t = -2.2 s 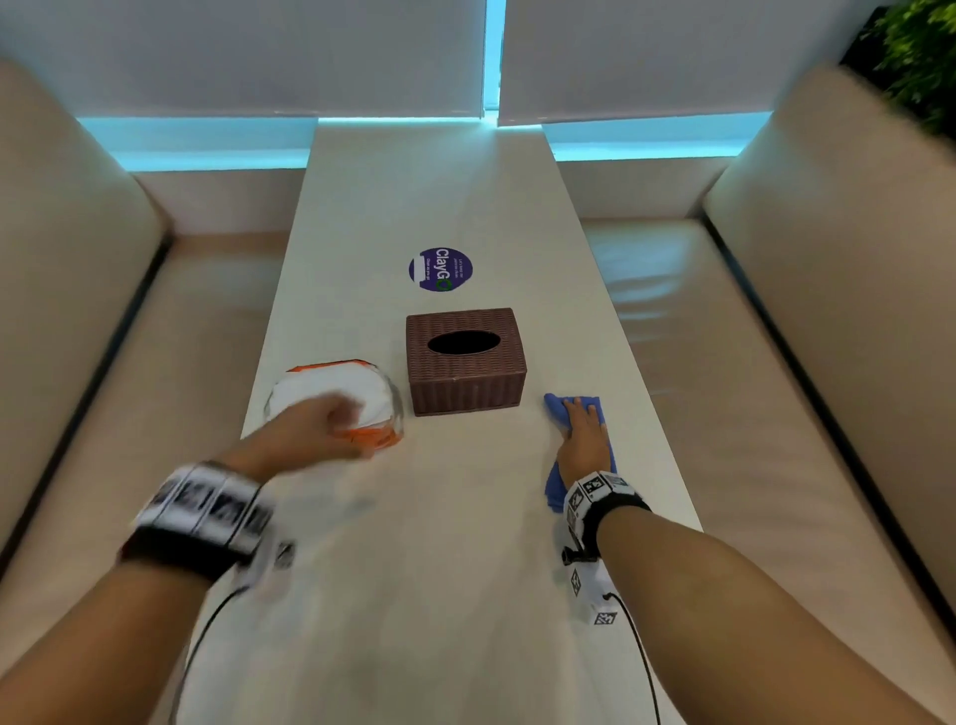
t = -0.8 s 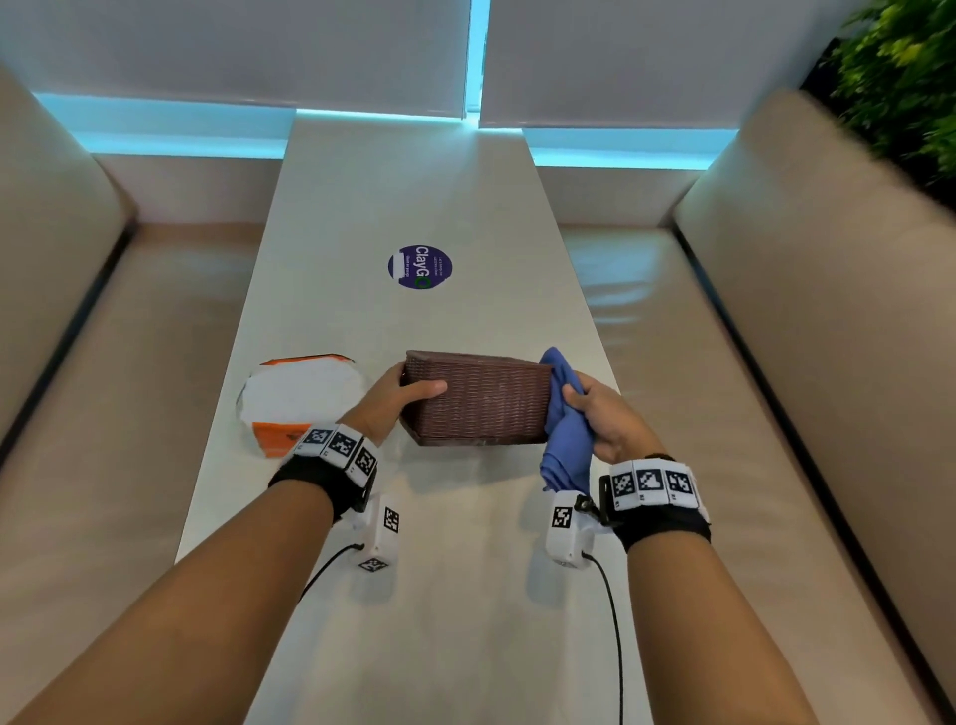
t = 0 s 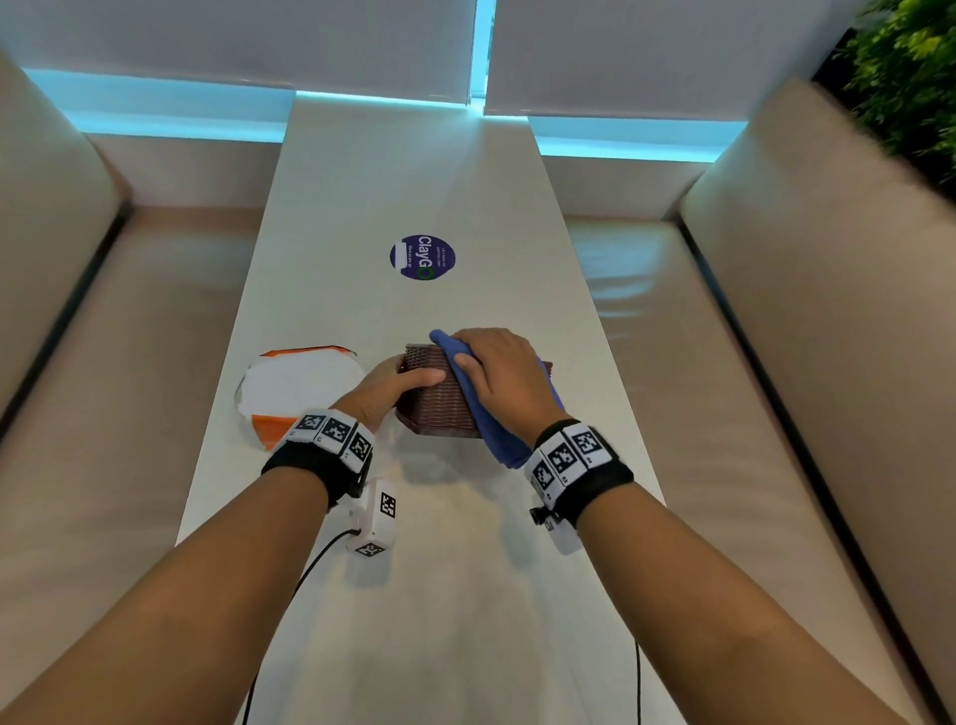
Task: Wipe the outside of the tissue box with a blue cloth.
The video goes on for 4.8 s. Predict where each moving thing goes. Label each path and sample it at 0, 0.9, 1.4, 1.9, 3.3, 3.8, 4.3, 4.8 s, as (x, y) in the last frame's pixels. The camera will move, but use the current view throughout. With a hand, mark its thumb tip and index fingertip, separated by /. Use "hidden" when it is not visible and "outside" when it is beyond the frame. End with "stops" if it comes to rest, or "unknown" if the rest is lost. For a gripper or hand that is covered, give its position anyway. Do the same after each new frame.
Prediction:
brown woven tissue box: (456, 393) (455, 392) (455, 388) (459, 385) (496, 378) (483, 396) (479, 392) (473, 394)
flat dark brown box lid: hidden hidden hidden hidden (501, 421) (468, 441) (461, 437) (448, 444)
blue cloth: (484, 404) (501, 386) (497, 379) (481, 387) (586, 396) (518, 400) (514, 390) (510, 394)
left hand: (448, 371)/(451, 361) (448, 350)/(416, 358) (449, 332)/(418, 359) (451, 336)/(438, 372) (431, 347)/(465, 363) (472, 359)/(436, 385) (484, 357)/(461, 375) (480, 362)/(446, 376)
right hand: (458, 346)/(450, 350) (514, 340)/(532, 320) (503, 342)/(531, 324) (485, 351)/(514, 327) (571, 340)/(559, 354) (544, 345)/(552, 334) (528, 343)/(538, 315) (505, 362)/(521, 323)

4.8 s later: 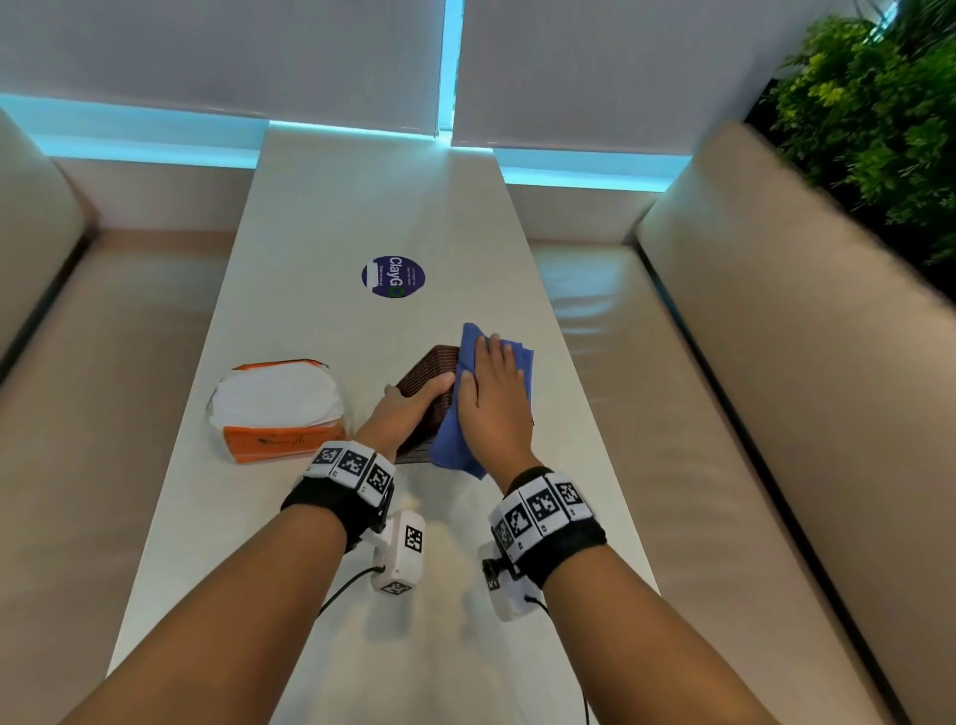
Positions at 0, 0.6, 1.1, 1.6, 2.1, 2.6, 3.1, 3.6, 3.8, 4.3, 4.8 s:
brown woven tissue box: (441, 401) (447, 400) (454, 400) (484, 413) (437, 419) (432, 430) (440, 416) (446, 416) (432, 414) (433, 416) (444, 407)
flat dark brown box lid: (418, 451) (430, 445) (438, 444) (508, 444) (423, 457) (424, 467) hidden hidden hidden hidden hidden
blue cloth: (475, 399) (483, 404) (494, 416) (419, 423) (483, 426) (492, 437) (494, 426) (486, 423) (489, 408) (488, 420) (535, 427)
left hand: (447, 370)/(415, 387) (472, 370)/(421, 380) (430, 372)/(444, 392) (397, 402)/(424, 409) (412, 387)/(420, 414) (409, 397)/(419, 420) (431, 397)/(420, 391) (439, 412)/(402, 391) (438, 408)/(398, 392) (417, 410)/(400, 394) (404, 378)/(420, 388)
right hand: (470, 368)/(484, 333) (480, 375)/(484, 334) (510, 365)/(490, 378) (426, 388)/(437, 356) (499, 401)/(494, 373) (493, 435)/(469, 398) (512, 374)/(524, 355) (526, 381)/(539, 380) (469, 385)/(500, 358) (497, 364)/(484, 375) (516, 374)/(497, 397)

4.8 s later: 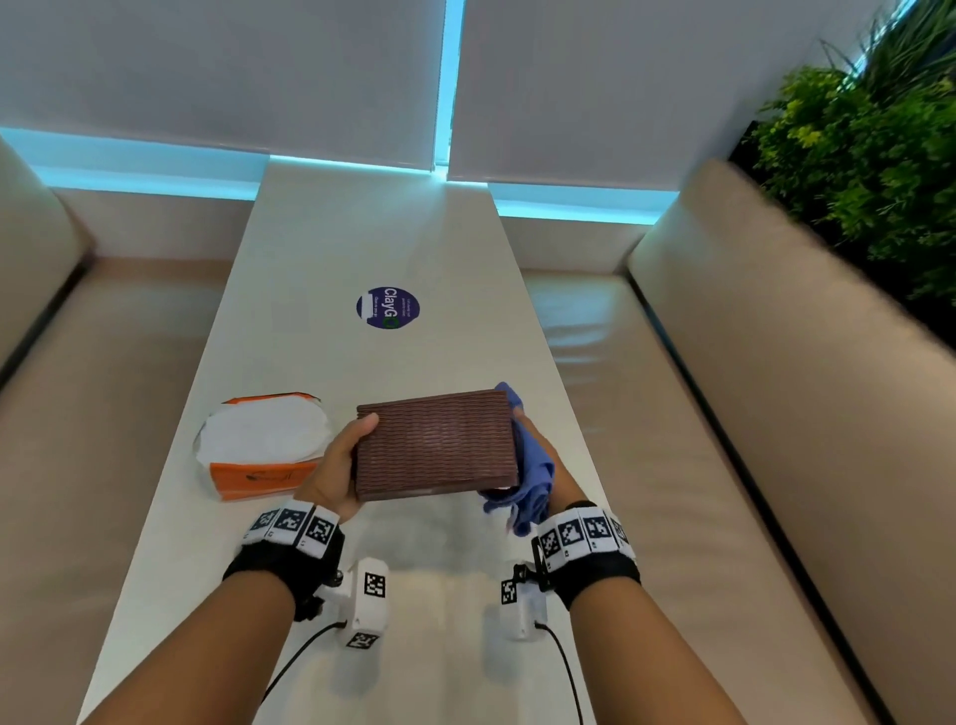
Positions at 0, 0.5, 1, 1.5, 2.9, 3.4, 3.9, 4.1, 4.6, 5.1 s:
brown woven tissue box: (436, 444) (447, 437) (434, 450) (450, 443) (473, 443) (453, 451) (440, 455) (433, 458) stops
blue cloth: (529, 463) (493, 455) (478, 437) (485, 445) hidden (532, 453) (522, 442) (510, 454) (497, 450) (429, 449)
left hand: (396, 416)/(412, 425) (438, 408)/(377, 411) (428, 422)/(409, 420) (458, 428)/(407, 411) (438, 437)/(407, 356) (434, 480)/(394, 381) (427, 497)/(365, 396) (424, 502)/(377, 398) (413, 511)/(386, 407) (426, 496)/(411, 399)
right hand: (510, 410)/(491, 431) (513, 397)/(509, 387) (459, 411)/(476, 374) (519, 400)/(532, 387) unknown

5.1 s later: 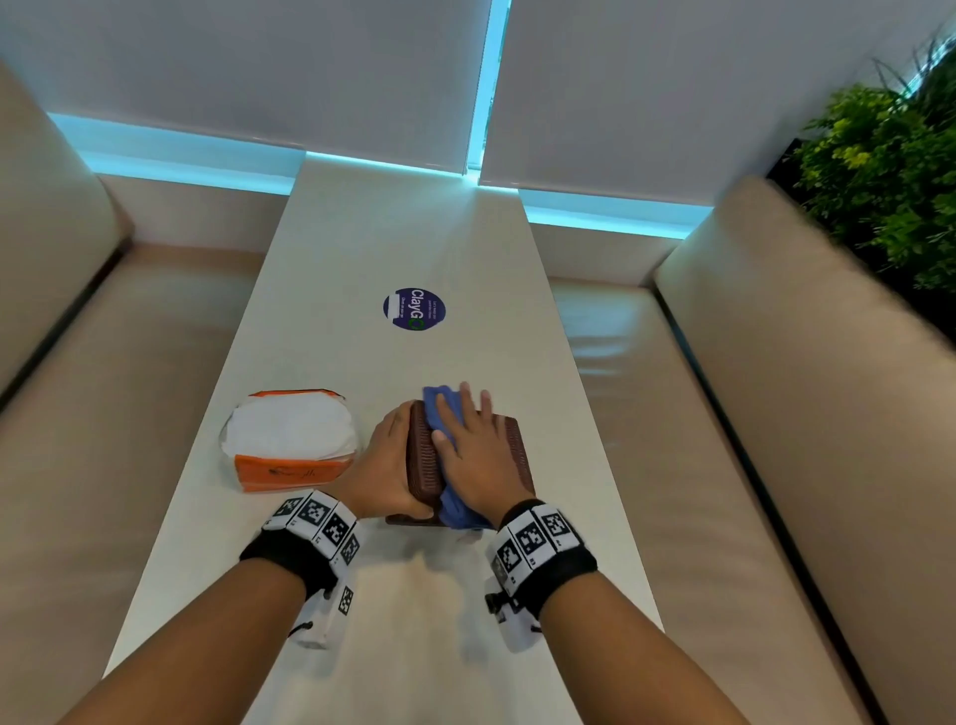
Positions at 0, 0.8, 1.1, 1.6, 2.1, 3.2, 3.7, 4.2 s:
brown woven tissue box: (453, 463) (456, 459) (452, 458) (458, 456) (462, 456) (470, 453) (491, 461) (482, 473)
flat dark brown box lid: hidden hidden hidden hidden hidden (465, 493) (491, 477) (484, 479)
blue cloth: (451, 456) (467, 482) (488, 482) (506, 453) (450, 434) (543, 492) (557, 485) (571, 476)
left hand: (447, 504)/(436, 404) (435, 501)/(427, 394) (432, 502)/(425, 399) (444, 500)/(435, 400) (447, 494)/(432, 404) (445, 422)/(443, 439) (480, 502)/(465, 358) (440, 538)/(456, 402)
right hand: (441, 430)/(444, 390) (460, 465)/(446, 441) (502, 499)/(477, 455) (493, 406)/(498, 376) (440, 403)/(445, 377) (527, 426)/(513, 417) unknown

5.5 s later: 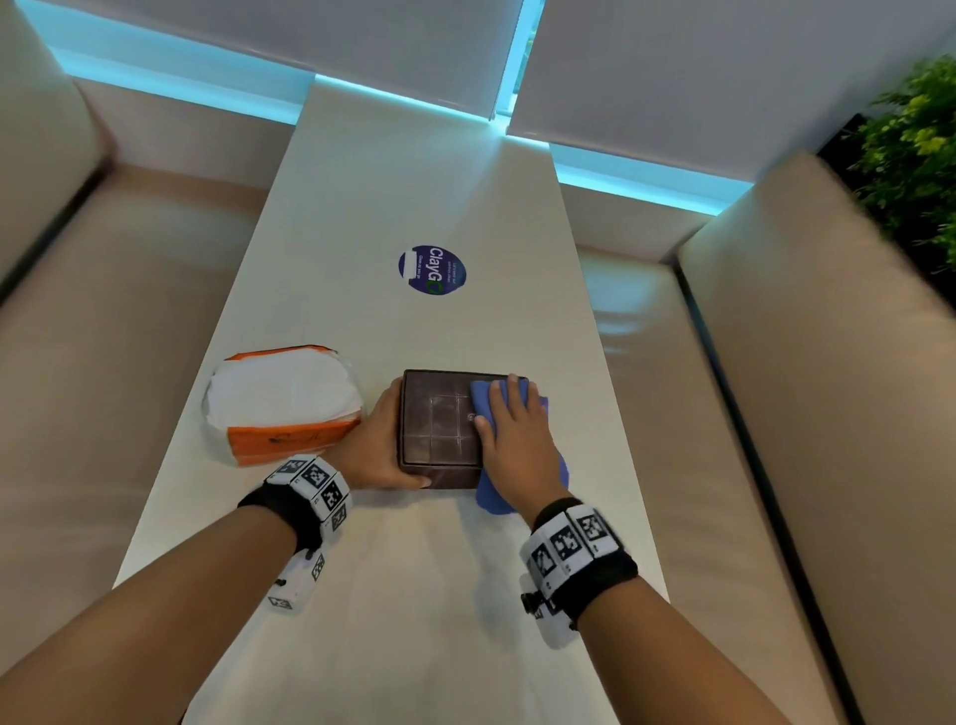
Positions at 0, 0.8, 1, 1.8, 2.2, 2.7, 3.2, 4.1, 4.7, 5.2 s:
brown woven tissue box: (460, 431) (460, 433) (458, 434) (455, 433) (461, 432) (462, 429) (450, 434) (456, 430) (453, 400) (454, 391)
flat dark brown box lid: (460, 420) (462, 424) (460, 422) (457, 422) (462, 424) (463, 423) (450, 425) (456, 418) (452, 387) (454, 379)
blue cloth: (512, 444) (451, 448) (459, 449) (500, 460) (449, 448) (433, 426) (479, 423) (528, 433) (543, 449) (542, 447)
white and orange tissue package: (284, 404) (284, 404) (284, 404) (284, 404) (284, 404) (284, 404) (284, 404) (284, 404) (270, 390) (270, 387)
left hand: (437, 482)/(422, 377) (432, 481)/(425, 389) (425, 483)/(421, 380) (424, 485)/(419, 382) (433, 483)/(424, 389) (441, 467)/(423, 384) (435, 486)/(420, 385) (426, 483)/(413, 382) (422, 449)/(416, 352) (418, 440)/(414, 348)
right hand: (481, 415)/(497, 379) (411, 425)/(410, 389) (435, 420)/(418, 390) (497, 444)/(480, 422) (434, 409)/(419, 378) (412, 388)/(429, 351) (500, 382)/(520, 354) (538, 381)/(526, 391) (540, 413)/(553, 387) (538, 410)/(547, 395)

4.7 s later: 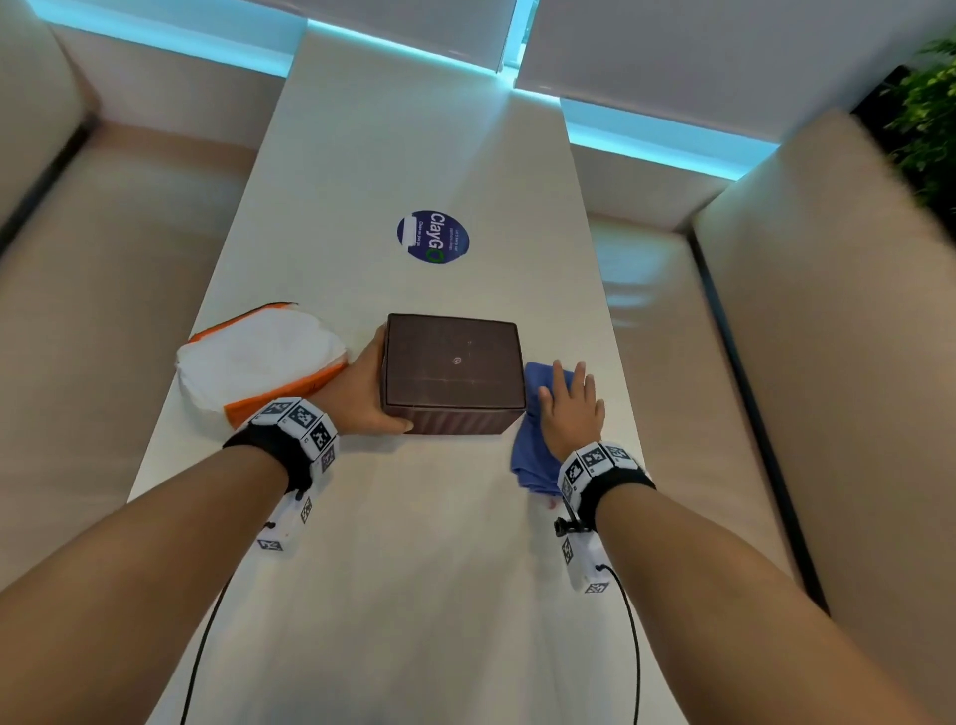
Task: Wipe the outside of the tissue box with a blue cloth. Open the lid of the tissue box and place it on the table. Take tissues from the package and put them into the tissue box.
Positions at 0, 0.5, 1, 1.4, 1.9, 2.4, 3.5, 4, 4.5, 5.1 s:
flat dark brown box lid: (453, 362) (454, 353) (445, 352) (442, 341) (481, 320) hidden (400, 501) stops
blue cloth: (547, 428) (546, 426) (548, 454) stops
left hand: (420, 427)/(414, 324) (417, 417)/(413, 320) (420, 419)/(404, 316) (417, 420)/(399, 318) (382, 468)/(352, 407) unknown
right hand: (545, 390)/(559, 362) (543, 386)/(553, 370) (415, 413)/(390, 303) (412, 399)/(372, 293) (488, 305)/(528, 234) unknown

